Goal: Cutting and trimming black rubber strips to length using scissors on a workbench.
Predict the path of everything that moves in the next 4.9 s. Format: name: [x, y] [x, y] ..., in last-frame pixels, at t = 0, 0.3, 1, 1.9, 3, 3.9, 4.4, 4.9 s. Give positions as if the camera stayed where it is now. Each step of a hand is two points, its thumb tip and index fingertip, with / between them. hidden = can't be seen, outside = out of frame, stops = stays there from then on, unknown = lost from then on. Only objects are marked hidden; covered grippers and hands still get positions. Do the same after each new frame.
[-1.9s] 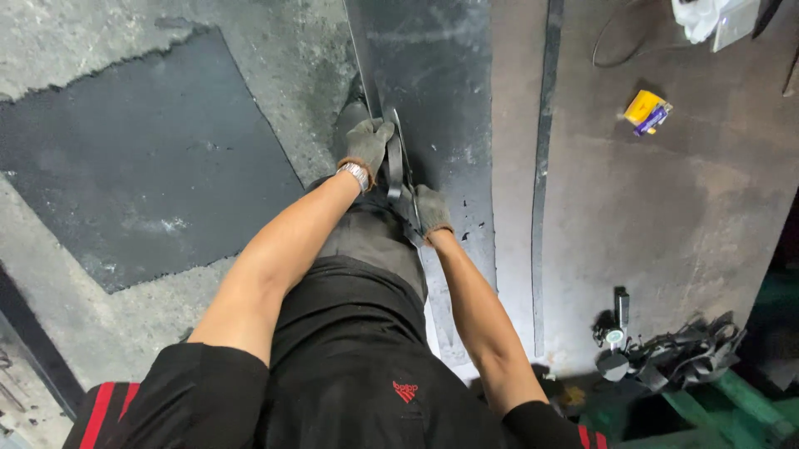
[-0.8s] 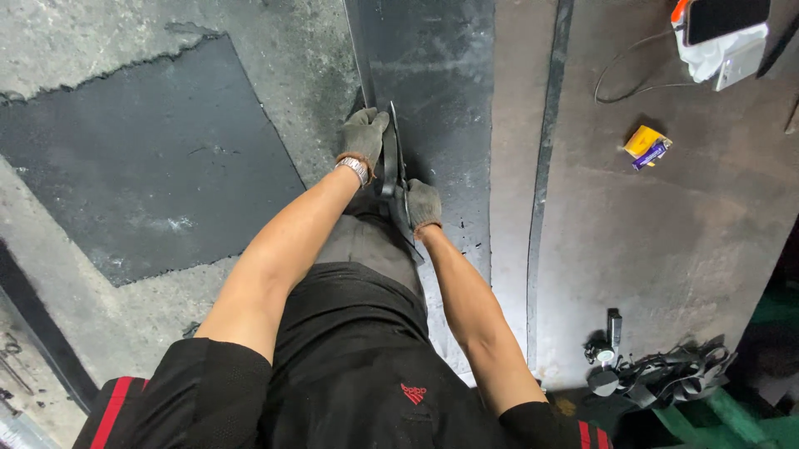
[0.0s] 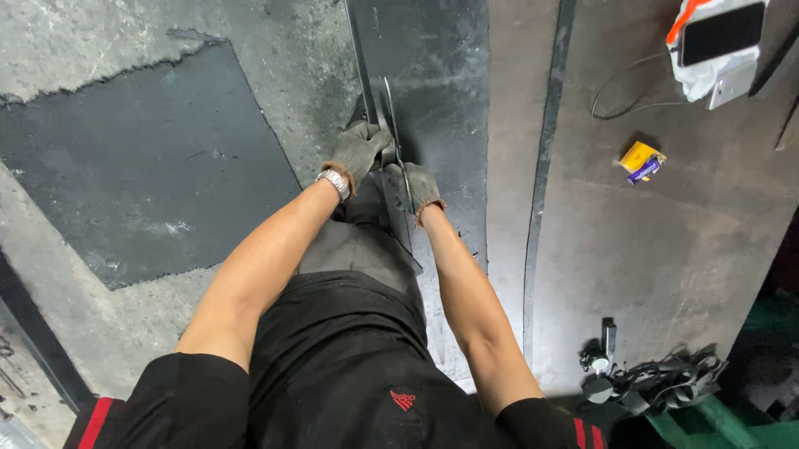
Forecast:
metal scissors with black handles: [398, 150] [396, 150] [394, 152] [389, 125] [391, 114] [385, 102] [383, 100] [384, 90]
long black rubber strip: [391, 187] [390, 187] [387, 181] [382, 167] [385, 167] [383, 148] [379, 147] [380, 141]
left hand: [385, 131]/[388, 136] [384, 111]/[380, 110] [378, 92]/[375, 88] [375, 63]/[373, 62] [370, 41]/[369, 32] [370, 30]/[355, 9] [366, 20]/outside [366, 28]/outside
right hand: [389, 169]/[399, 177] [386, 171]/[392, 176] [386, 168]/[400, 178] [379, 137]/[396, 149] [375, 122]/[394, 140] [373, 103]/[392, 119] [376, 102]/[390, 116] [375, 92]/[392, 109]

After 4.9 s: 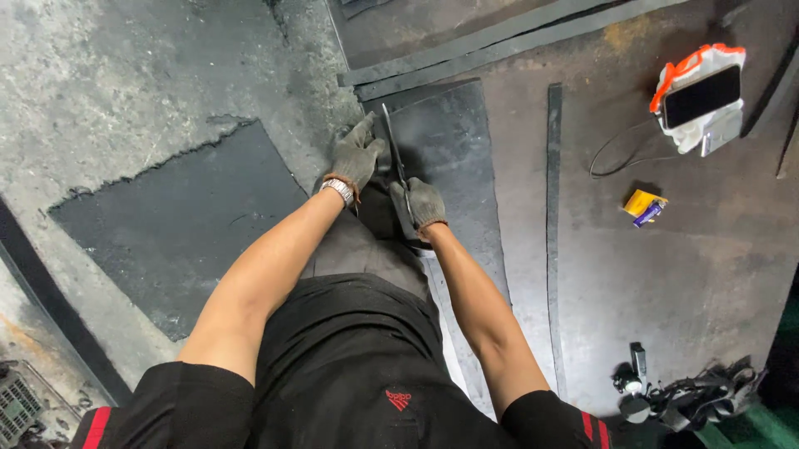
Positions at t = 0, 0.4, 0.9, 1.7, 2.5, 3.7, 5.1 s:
metal scissors with black handles: [399, 170] [407, 160] [428, 158] [428, 158] [428, 158] [413, 327] [487, 412]
long black rubber strip: [399, 210] [398, 198] [446, 208] [496, 229] [558, 414] stops
left hand: [382, 142]/[371, 114] [381, 147]/[373, 120] [465, 230]/[464, 210] [570, 46]/[565, 44] [564, 115]/[560, 98] [424, 344]/[428, 340] [469, 393]/[459, 382]
right hand: [393, 186]/[409, 195] [398, 183]/[415, 190] [408, 261]/[422, 227] outside/[500, 448] [563, 427]/[575, 433] [443, 406]/[451, 390] [541, 412]/[548, 407]

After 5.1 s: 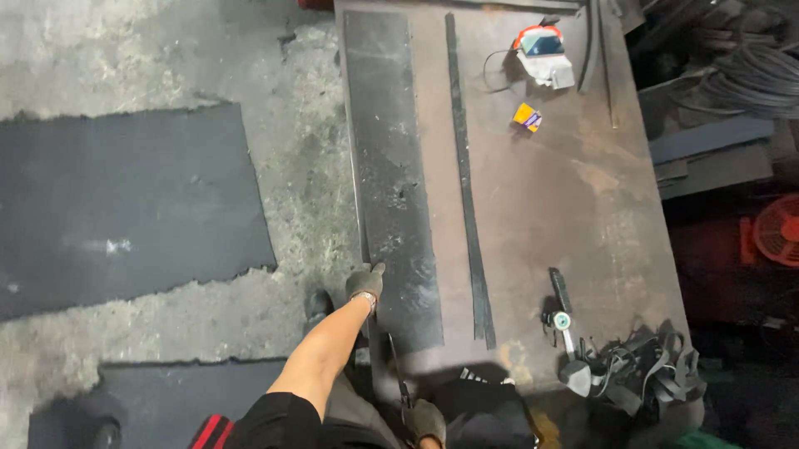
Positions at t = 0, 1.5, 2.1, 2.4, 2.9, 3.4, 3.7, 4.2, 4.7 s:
metal scissors with black handles: [402, 384] [407, 418] [398, 397] [399, 397] [398, 396] [398, 393] stops
left hand: [382, 264]/[372, 267] [385, 352]/[379, 357] [384, 351]/[381, 356] [385, 351]/[383, 355] [386, 351]/[388, 355] [384, 351]/[385, 352] stops
right hand: [465, 332]/[474, 342] [402, 421]/[403, 439] [402, 406]/[396, 426] [393, 407]/[397, 431] [397, 406]/[394, 425] [396, 401]/[397, 424] [394, 400]/[397, 424] [395, 400]/[395, 423] [396, 399]/[394, 417]

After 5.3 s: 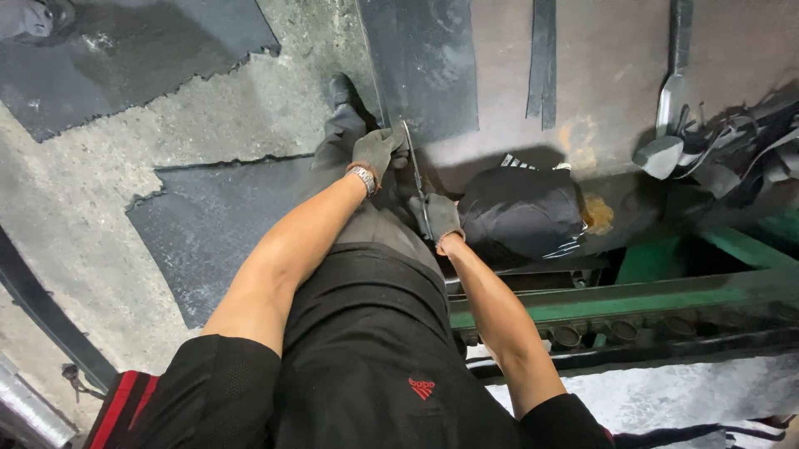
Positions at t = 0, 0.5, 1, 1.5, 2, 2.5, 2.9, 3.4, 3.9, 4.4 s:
metal scissors with black handles: [417, 181] [416, 155] [417, 154] [412, 155] [414, 148] [409, 126] [408, 121] [406, 130] [408, 137] [406, 109]
long black rubber strip: hidden [403, 142] [404, 138] [402, 134] [403, 127] [400, 124] [401, 121] [395, 120] [391, 116] [391, 106]
left hand: [401, 131]/[407, 140] [406, 137]/[409, 142] [405, 133]/[399, 130] [393, 107]/[376, 81] [393, 102]/[385, 78] [390, 102]/[378, 80] [392, 96]/[388, 80] [381, 72]/[371, 40] [380, 64]/[373, 32] [381, 66]/[369, 40]
right hand: [412, 202]/[423, 210] [405, 174]/[414, 192] [404, 171]/[414, 188] [406, 180]/[417, 188] [402, 167]/[409, 180] [400, 152]/[405, 164] [403, 153]/[403, 159] [409, 149]/[399, 154] [400, 162]/[411, 163] [409, 124]/[396, 134]

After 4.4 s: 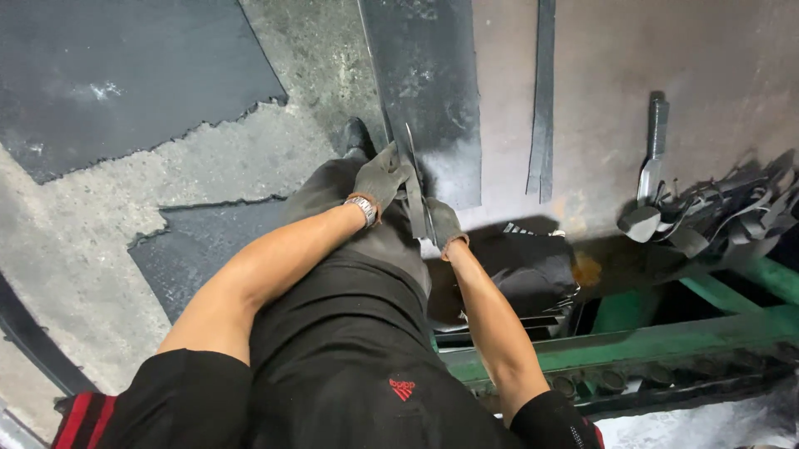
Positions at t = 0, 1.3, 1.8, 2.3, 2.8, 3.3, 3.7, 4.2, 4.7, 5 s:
metal scissors with black handles: [421, 186] [415, 181] [418, 172] [412, 150] [410, 152] [407, 152] [402, 123] [401, 119] [398, 124] [398, 129]
long black rubber strip: [415, 200] [412, 191] [412, 182] [411, 173] [409, 171] [404, 161] [407, 162] [403, 154] [395, 154] [394, 156]
left hand: [407, 168]/[394, 141] [398, 136]/[383, 108] [399, 132]/[384, 103] [402, 132]/[383, 102] [390, 95]/[373, 58] [389, 91]/[373, 55] [390, 90]/[376, 62] [391, 85]/[379, 54] [379, 55]/[362, 21] [377, 51]/[363, 20]
right hand: [424, 199]/[412, 207] [407, 204]/[415, 206] [411, 198]/[411, 193] [398, 175]/[407, 177] [407, 165]/[411, 175] [406, 168]/[413, 174] [404, 148]/[408, 157] [406, 138]/[399, 149] [394, 140]/[402, 150] [397, 143]/[404, 151]

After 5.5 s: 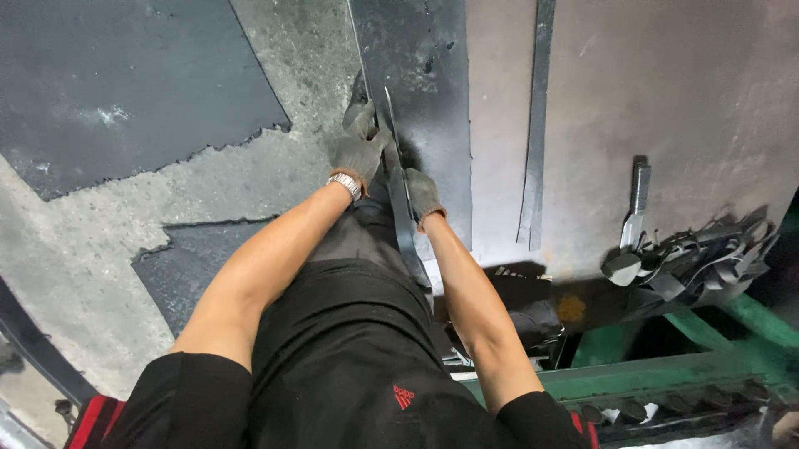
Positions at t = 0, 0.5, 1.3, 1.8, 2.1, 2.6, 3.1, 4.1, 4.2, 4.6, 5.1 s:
metal scissors with black handles: [399, 152] [401, 151] [399, 148] [401, 156] [401, 156] [397, 121] [393, 122] [388, 102] [388, 91] [386, 83] [384, 85]
long black rubber strip: [399, 206] [400, 203] [398, 197] [394, 197] [392, 195] [382, 177] [369, 154] [373, 132] [376, 131] [375, 114] [373, 107]
left hand: [385, 129]/[373, 101] [388, 132]/[379, 137] [379, 104]/[366, 73] [379, 102]/[365, 70] [380, 98]/[365, 67] [383, 94]/[375, 62] [375, 59]/[363, 36] [376, 46]/[361, 16] [377, 46]/[360, 17] [378, 42]/[362, 17] [364, 10]/outside
right hand: [393, 179]/[400, 180] [394, 173]/[402, 177] [394, 169]/[397, 176] [398, 173]/[402, 177] [395, 175]/[404, 179] [392, 142]/[396, 157] [385, 140]/[398, 150] [383, 124]/[396, 137] [384, 116]/[391, 122] [385, 114]/[390, 123] [386, 111]/[391, 114]

